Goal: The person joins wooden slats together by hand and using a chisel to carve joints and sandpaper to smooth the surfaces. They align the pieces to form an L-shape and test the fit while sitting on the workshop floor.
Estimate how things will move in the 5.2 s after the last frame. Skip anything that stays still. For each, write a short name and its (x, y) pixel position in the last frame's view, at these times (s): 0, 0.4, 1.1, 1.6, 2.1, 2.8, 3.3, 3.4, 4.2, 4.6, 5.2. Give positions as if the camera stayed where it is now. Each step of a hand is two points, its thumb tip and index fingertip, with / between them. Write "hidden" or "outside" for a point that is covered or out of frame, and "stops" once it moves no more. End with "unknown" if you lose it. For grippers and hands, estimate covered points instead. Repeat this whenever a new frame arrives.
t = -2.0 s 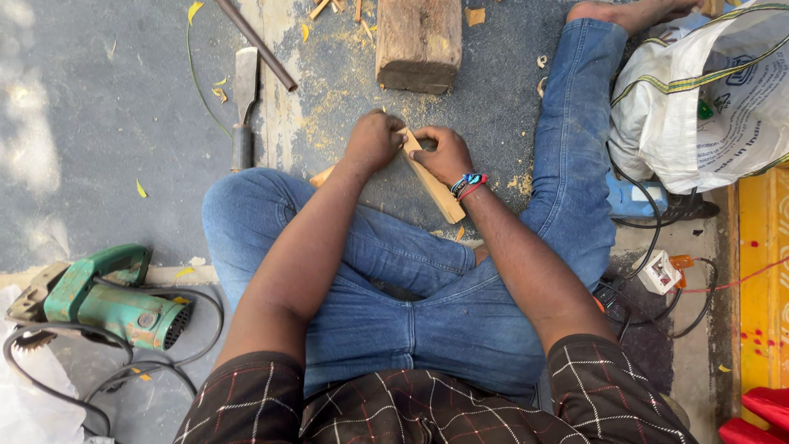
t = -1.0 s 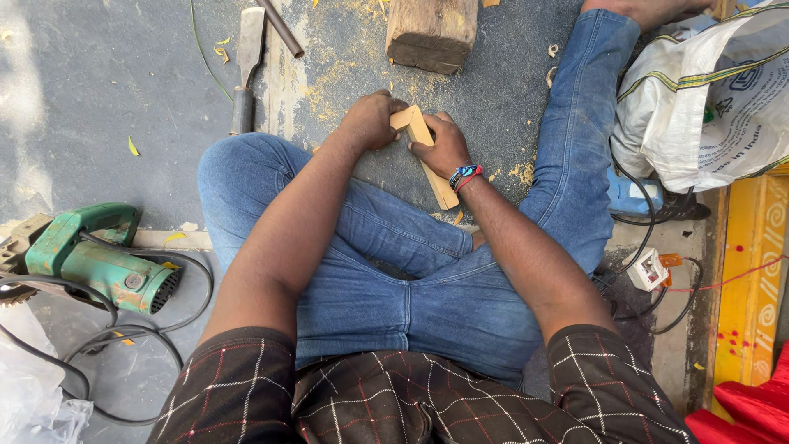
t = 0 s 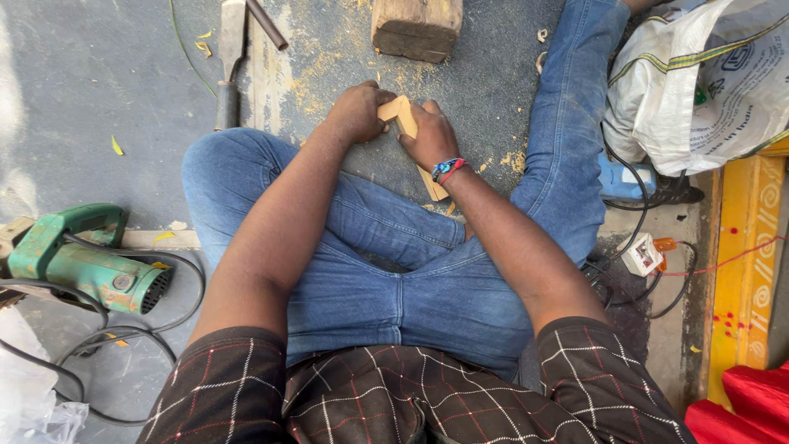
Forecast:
right hand: (401, 138)/(409, 106) (403, 137)/(411, 105) (402, 122)/(405, 107) stops

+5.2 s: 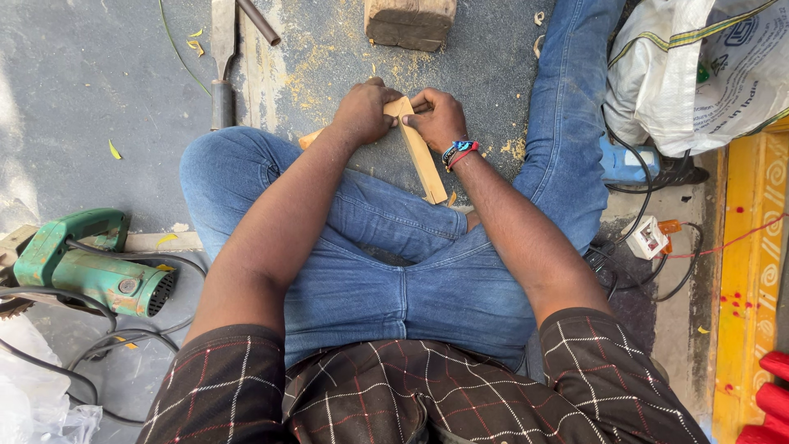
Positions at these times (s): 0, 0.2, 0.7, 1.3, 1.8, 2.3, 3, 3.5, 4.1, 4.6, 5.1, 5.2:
wooden slat with mitred end: (351, 123) (352, 124) (351, 125) (355, 123) (363, 125) (379, 120) (372, 137) (375, 139) (375, 142) (375, 146) (372, 139) (372, 139)
wooden slat with mitred end: (422, 152) (421, 152) (420, 153) (423, 152) (433, 151) (438, 144) (457, 144) (458, 145) (457, 144) (462, 149) (473, 129) (476, 129)
left hand: (394, 123)/(400, 98) (394, 119)/(400, 98) (394, 120)/(400, 99) (398, 119)/(401, 99) (407, 125)/(406, 100) (407, 106)/(414, 94) (415, 93)/(413, 95) (416, 95)/(416, 100) (417, 97)/(416, 103) (417, 102)/(414, 102) (408, 90)/(413, 101) (409, 90)/(414, 100)
right hand: (405, 118)/(411, 109) (404, 118)/(411, 109) (405, 118)/(411, 110) (403, 118)/(412, 101) (412, 127)/(420, 105) (413, 122)/(420, 96) (434, 113)/(425, 94) (434, 113)/(427, 94) (434, 115)/(427, 95) (437, 117)/(426, 97) (445, 114)/(440, 84) (441, 118)/(432, 90)

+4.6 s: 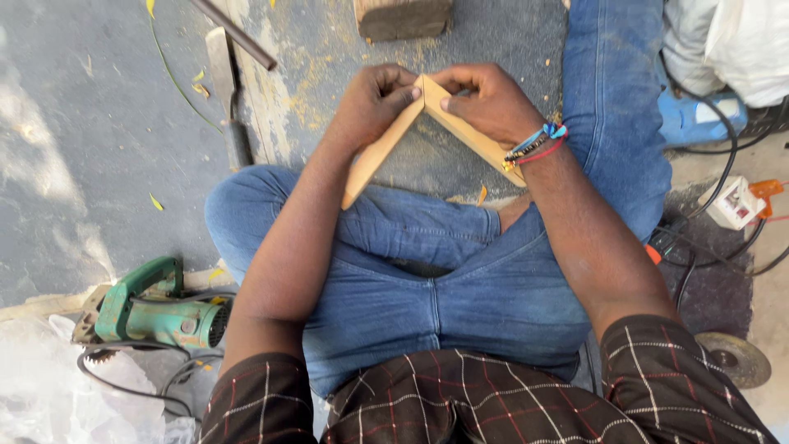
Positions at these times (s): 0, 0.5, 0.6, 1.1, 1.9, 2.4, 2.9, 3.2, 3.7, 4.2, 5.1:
wooden slat with mitred end: (382, 146) (379, 138) (379, 138) (385, 148) (391, 103) (419, 56) (394, 59) (368, 44) (354, 33) stops
wooden slat with mitred end: (473, 132) (478, 110) (481, 109) (492, 104) (489, 125) (454, 163) (446, 159) (442, 140) stops
left hand: (417, 89)/(416, 89) (406, 78)/(415, 87) (406, 77)/(417, 86) (411, 137)/(412, 92) (349, 48)/(415, 74) (365, 54)/(405, 90) (404, 98)/(405, 98) (389, 76)/(396, 82) (391, 72)/(389, 72) (396, 75)/(389, 73) (397, 81)/(387, 69)
right hand: (438, 103)/(423, 83) (443, 100)/(430, 69) (439, 105)/(422, 78) (457, 103)/(440, 82) (464, 94)/(449, 71) (415, 129)/(414, 110) (411, 125)/(416, 100) (414, 106)/(407, 87) (413, 97)/(410, 91) (412, 96)/(409, 90) (409, 103)/(401, 78)

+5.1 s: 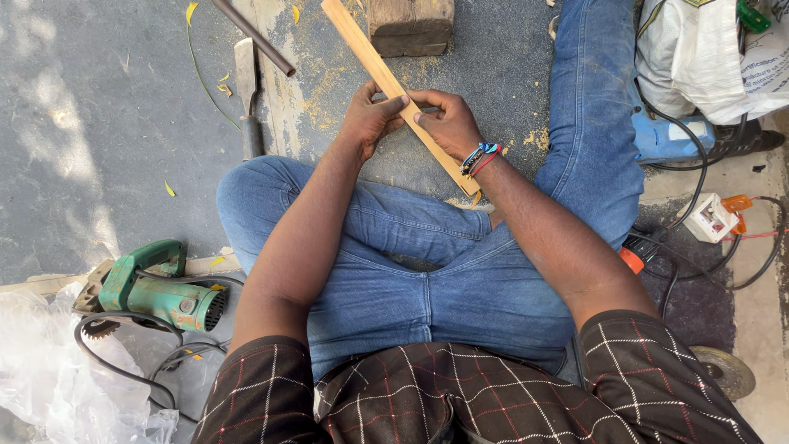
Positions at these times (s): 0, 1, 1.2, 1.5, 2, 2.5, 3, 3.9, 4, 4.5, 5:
wooden slat with mitred end: (365, 52) (358, 41) (358, 41) (355, 44) (370, 45) (373, 52) (375, 53) (353, 65) (358, 66) (392, 88) (404, 92)
wooden slat with mitred end: (441, 149) (445, 133) (447, 133) (447, 134) (445, 147) (443, 152) (447, 148) (458, 137) (458, 136) (462, 156) (462, 156)
left hand: (405, 98)/(395, 88) (405, 95)/(395, 72) (405, 95)/(394, 73) (405, 97)/(395, 76) (408, 97)/(390, 65) (410, 93)/(386, 71) (407, 93)/(382, 64) (377, 83)/(390, 73) (374, 82)/(391, 74) (384, 83)/(413, 96) (380, 72)/(409, 100)
right hand: (415, 117)/(408, 95) (417, 113)/(412, 86) (418, 114)/(412, 87) (418, 115)/(412, 87) (420, 113)/(412, 90) (422, 111)/(411, 95) (422, 110)/(414, 90) (432, 119)/(433, 102) (434, 123)/(435, 106) (431, 103)/(421, 68) (416, 105)/(401, 69)

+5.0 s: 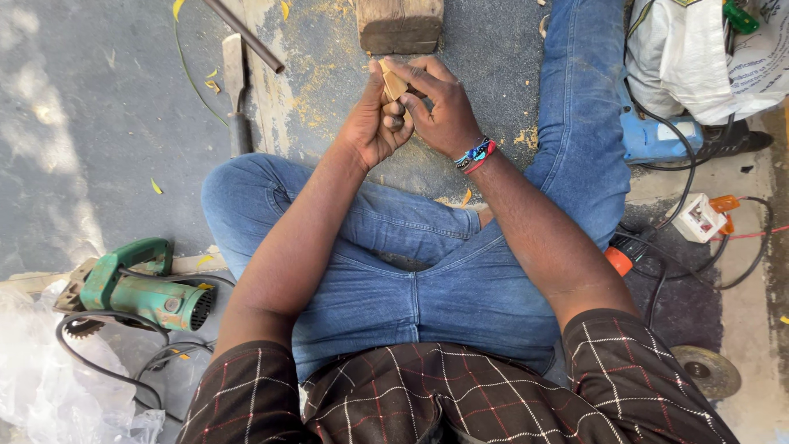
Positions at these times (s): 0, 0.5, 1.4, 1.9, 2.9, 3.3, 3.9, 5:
wooden slat with mitred end: (393, 84) (422, 76) (412, 99) (389, 82) (388, 124) (375, 120) stops
wooden slat with mitred end: (450, 147) (450, 147) (450, 147) (453, 145) (463, 89) (475, 90) (477, 99) (474, 99)
left hand: (370, 64)/(398, 93) (416, 99)/(400, 71) (430, 109)/(421, 94) (387, 72)/(386, 70) (386, 117)/(375, 110) (381, 115)/(371, 108) stops
right hand: (405, 97)/(390, 60) (441, 67)/(439, 30) (432, 60)/(434, 34) (428, 124)/(436, 98) (444, 97)/(449, 34) (464, 88)/(465, 18) (472, 64)/(464, 23) (465, 65)/(461, 21)

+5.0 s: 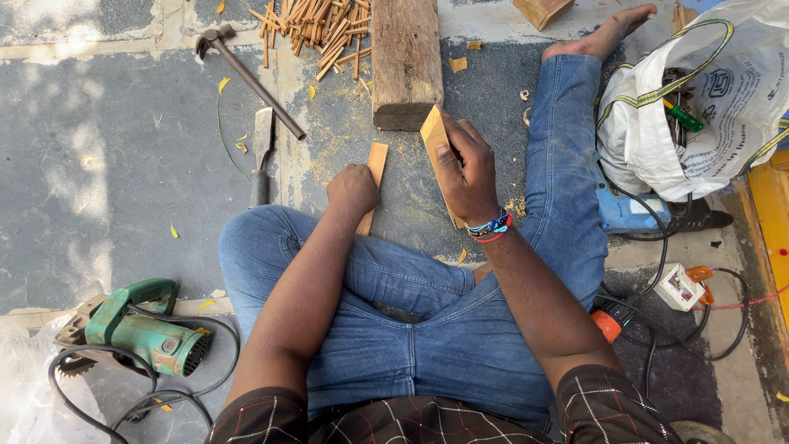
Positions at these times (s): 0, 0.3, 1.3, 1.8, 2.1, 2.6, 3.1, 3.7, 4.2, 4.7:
wooden slat with mitred end: (445, 165) (442, 168) (422, 187) (418, 191) (423, 192) (426, 195) (426, 194) (432, 194) (445, 205) (452, 211)
left hand: (368, 188)/(364, 180) (368, 190)/(363, 182) (421, 156)/(419, 135) (423, 156)/(409, 145) (426, 157)/(408, 148) (428, 161)/(407, 153) (428, 163)/(406, 153) (407, 172)/(408, 167) (414, 179)/(401, 183) (414, 184)/(401, 182)
right hand: (439, 142)/(436, 111) (436, 144)/(435, 111) (429, 148)/(411, 144) (419, 149)/(404, 149) (419, 151)/(403, 154) (419, 155)/(407, 157) (418, 156)/(407, 158) (423, 164)/(426, 167) (698, 312)/(678, 290) (779, 373)/(767, 368)

